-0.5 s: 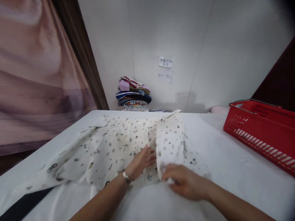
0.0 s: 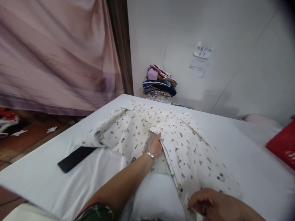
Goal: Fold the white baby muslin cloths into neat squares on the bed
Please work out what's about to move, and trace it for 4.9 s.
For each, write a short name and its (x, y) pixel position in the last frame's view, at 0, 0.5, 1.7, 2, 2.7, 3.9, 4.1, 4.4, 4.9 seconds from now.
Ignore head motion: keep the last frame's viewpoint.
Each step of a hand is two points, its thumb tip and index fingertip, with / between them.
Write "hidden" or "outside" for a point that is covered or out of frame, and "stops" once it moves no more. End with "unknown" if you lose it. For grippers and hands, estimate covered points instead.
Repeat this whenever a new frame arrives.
white patterned muslin cloth: (154, 136) (154, 135) (159, 139) (159, 134) (159, 134) (159, 134) (159, 133) (161, 143) (169, 144)
left hand: (161, 133)/(164, 131) (172, 148)/(177, 143) (159, 131)/(161, 131) (174, 143)/(176, 141) (172, 143)/(175, 141) (173, 143)/(177, 142) (168, 137)/(170, 137) (169, 108)/(169, 108) (184, 93)/(185, 83)
right hand: outside/(192, 215) (169, 132)/(170, 126) (178, 138)/(175, 137) (175, 141)/(177, 140) (176, 142)/(176, 138) (177, 144)/(173, 137) (177, 146)/(175, 135) (174, 191)/(174, 168) (195, 218)/(183, 199)

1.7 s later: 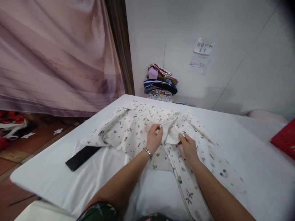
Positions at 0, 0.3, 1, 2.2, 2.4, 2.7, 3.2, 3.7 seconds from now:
white patterned muslin cloth: (161, 136) (161, 132) (161, 132) (161, 131) (161, 131) (163, 140) (171, 141) (180, 149)
left hand: (161, 129)/(162, 129) (176, 140)/(178, 138) (174, 140)/(177, 138) (175, 140)/(179, 139) (170, 134)/(171, 134) (170, 106)/(170, 106) (185, 90)/(185, 80) (179, 83)/(179, 76)
right hand: (180, 135)/(177, 134) (177, 138)/(179, 137) (178, 139)/(178, 135) (179, 141)/(175, 134) (179, 143)/(177, 132) (178, 186)/(177, 165) (199, 211)/(186, 194) outside

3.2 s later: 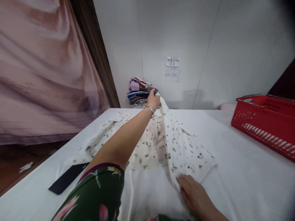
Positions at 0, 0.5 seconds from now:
left hand: (158, 97)/(157, 90) (153, 93)/(152, 88)
right hand: (185, 192)/(173, 182) (229, 209)/(217, 194)

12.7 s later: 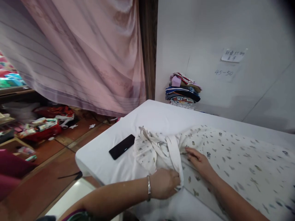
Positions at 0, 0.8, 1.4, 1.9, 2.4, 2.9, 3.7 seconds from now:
white patterned muslin cloth: (214, 163) (225, 171) (231, 173) (248, 183) (254, 186) (261, 191) (264, 196)
left hand: (178, 190)/(179, 187) (171, 158)/(170, 155) (175, 180)/(176, 176) (177, 159)/(172, 157) (198, 191)/(205, 188) (211, 216)/(212, 195) (185, 168)/(182, 154)
right hand: (189, 156)/(184, 151) (184, 139)/(181, 136) (189, 153)/(188, 156) (211, 200)/(204, 202) (208, 170)/(203, 167) (220, 186)/(209, 178) (221, 208)/(207, 193)

